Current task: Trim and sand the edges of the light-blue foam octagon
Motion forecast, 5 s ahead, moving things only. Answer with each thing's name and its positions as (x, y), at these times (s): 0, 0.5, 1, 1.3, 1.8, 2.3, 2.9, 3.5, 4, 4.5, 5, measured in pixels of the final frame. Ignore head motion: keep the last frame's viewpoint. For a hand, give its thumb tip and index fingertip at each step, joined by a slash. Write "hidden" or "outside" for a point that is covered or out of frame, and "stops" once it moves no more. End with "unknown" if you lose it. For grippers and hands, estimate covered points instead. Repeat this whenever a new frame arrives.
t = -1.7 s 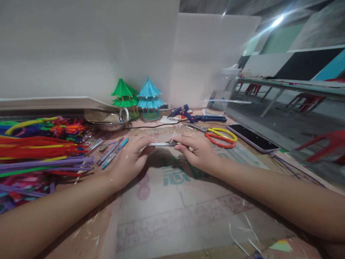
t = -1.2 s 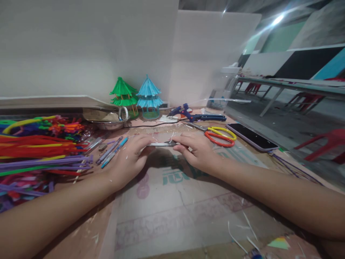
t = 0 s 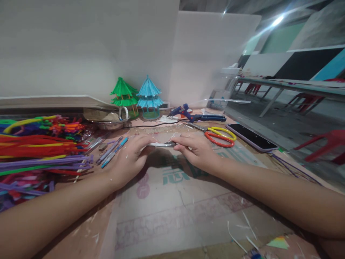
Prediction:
small metal cutter blade: (172, 144) (173, 142) (170, 145) (170, 145) (175, 135) (174, 138) (174, 140) (173, 138) (172, 141) (173, 138) (171, 142)
right hand: (174, 146)/(167, 144) (175, 144)/(169, 142) (174, 147)/(167, 145) (172, 148)/(166, 146) (176, 138)/(171, 135) (176, 141)/(171, 139) (176, 142)/(172, 141) (177, 141)/(171, 139) (175, 143)/(170, 141) (176, 140)/(171, 138) (175, 145)/(168, 142)

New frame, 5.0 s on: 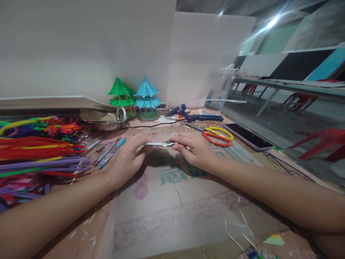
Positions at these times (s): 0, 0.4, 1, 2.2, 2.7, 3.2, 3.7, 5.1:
small metal cutter blade: (169, 142) (169, 143) (168, 145) (169, 143) (169, 144) (168, 143) (168, 143) (178, 141)
left hand: (148, 146)/(154, 144) (147, 146)/(154, 144) (150, 148)/(157, 146) (148, 146)/(154, 144) (149, 148)/(156, 146) (150, 147)/(155, 146) (149, 148)/(157, 146) (153, 145)/(155, 136)

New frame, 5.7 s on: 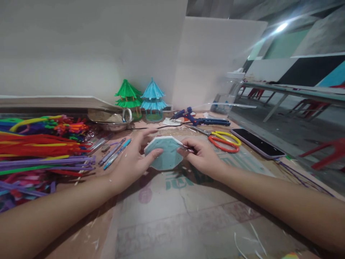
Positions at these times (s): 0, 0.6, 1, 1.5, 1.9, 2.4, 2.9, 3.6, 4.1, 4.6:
small metal cutter blade: (186, 147) (180, 141) (179, 143) (179, 143) (178, 145) (179, 144) (178, 146) (174, 149) (175, 147) (172, 151)
left hand: (161, 148)/(160, 135) (163, 155)/(165, 149) (162, 156)/(164, 153) (162, 156)/(164, 154) (163, 157)/(163, 157) (162, 156)/(164, 155) (163, 158)/(164, 157) (163, 160)/(167, 159) stops
right hand: (177, 151)/(180, 155) (184, 143)/(176, 139) (183, 146)/(176, 142) (183, 146)/(176, 142) (182, 148)/(175, 144) (182, 148)/(175, 142) (182, 148)/(175, 145) (179, 153)/(172, 147) (180, 151)/(173, 146) (176, 156)/(170, 149)

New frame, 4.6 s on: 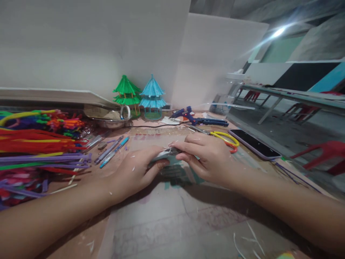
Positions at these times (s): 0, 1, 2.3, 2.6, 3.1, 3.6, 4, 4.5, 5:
light-blue foam octagon: (167, 158) (165, 155) (165, 146) (163, 150) (162, 150) (166, 146) (164, 145) (160, 145) (159, 146)
small metal cutter blade: (172, 150) (186, 147) (188, 142) (185, 148) (187, 148) (189, 142) (184, 142) (177, 144) (176, 146)
left hand: (163, 160)/(169, 157) (163, 147)/(161, 133) (160, 144)/(153, 137) (159, 142)/(157, 141) (150, 130)/(153, 131) (161, 147)/(157, 142) (156, 149)/(155, 146) (156, 144)/(154, 145) (156, 145)/(155, 145)
right hand: (176, 156)/(170, 148) (178, 150)/(179, 155) (180, 143)/(182, 150) (179, 150)/(176, 152) (179, 148)/(179, 153) (180, 143)/(181, 147) (178, 147)/(176, 143) (182, 148)/(172, 141) (181, 149)/(172, 143)

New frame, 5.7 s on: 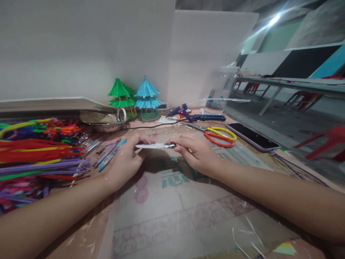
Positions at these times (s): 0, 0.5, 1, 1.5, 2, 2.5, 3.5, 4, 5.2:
light-blue foam octagon: (155, 146) (155, 149) (155, 149) (155, 152) (156, 153) (159, 148) (161, 152) (162, 151) (159, 146)
small metal cutter blade: (170, 145) (169, 149) (169, 148) (167, 152) (168, 152) (176, 131) (171, 140) (171, 140) (171, 144)
left hand: (150, 146)/(150, 146) (148, 150)/(152, 147) (150, 149)/(152, 148) (149, 154)/(153, 152) (151, 153)/(154, 152) (156, 147)/(155, 144) (157, 154)/(158, 151) (157, 154)/(158, 151) (148, 152)/(155, 146)
right hand: (174, 147)/(166, 144) (173, 151)/(164, 148) (173, 151)/(165, 147) (172, 156)/(163, 149) (172, 156)/(163, 151) (177, 134)/(170, 130) (175, 145)/(166, 137) (175, 144)/(166, 138) (175, 147)/(167, 143)

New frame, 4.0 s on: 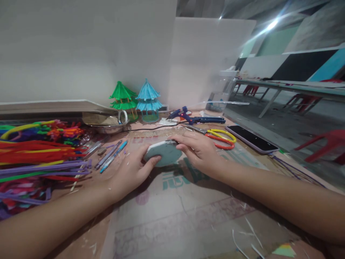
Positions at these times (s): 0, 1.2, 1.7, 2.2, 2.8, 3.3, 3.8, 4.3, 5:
left hand: (158, 156)/(159, 153) (149, 153)/(156, 148) (150, 152)/(156, 147) (152, 151)/(156, 148) (152, 152)/(157, 148) (153, 153)/(158, 148) (155, 152)/(158, 147) (155, 154)/(159, 146) (154, 155)/(159, 144)

